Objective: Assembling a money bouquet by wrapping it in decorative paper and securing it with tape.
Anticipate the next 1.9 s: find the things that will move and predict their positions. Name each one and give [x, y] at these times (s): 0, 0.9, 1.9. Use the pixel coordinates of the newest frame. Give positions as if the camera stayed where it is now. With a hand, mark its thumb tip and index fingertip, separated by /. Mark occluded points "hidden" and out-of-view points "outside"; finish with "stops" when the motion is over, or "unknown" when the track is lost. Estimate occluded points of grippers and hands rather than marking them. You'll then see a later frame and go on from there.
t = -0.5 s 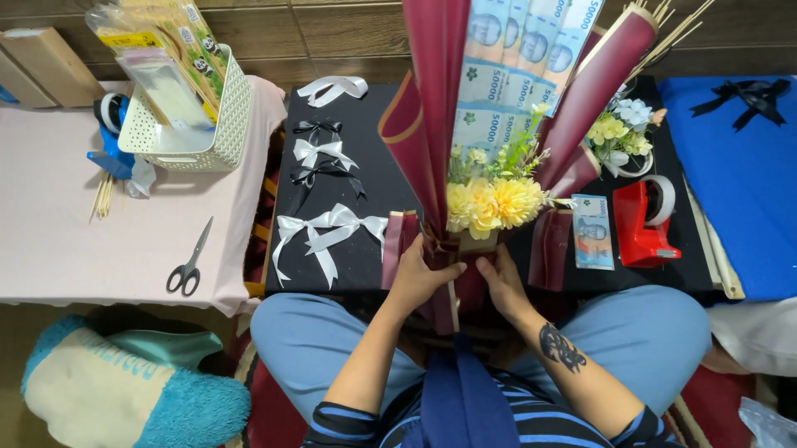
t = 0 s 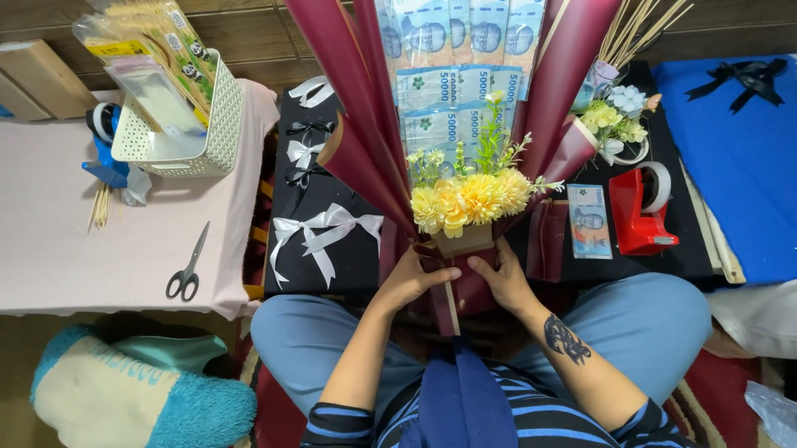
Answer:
right hand: [468, 258]/[477, 228] [448, 259]/[474, 232] [465, 267]/[480, 243]

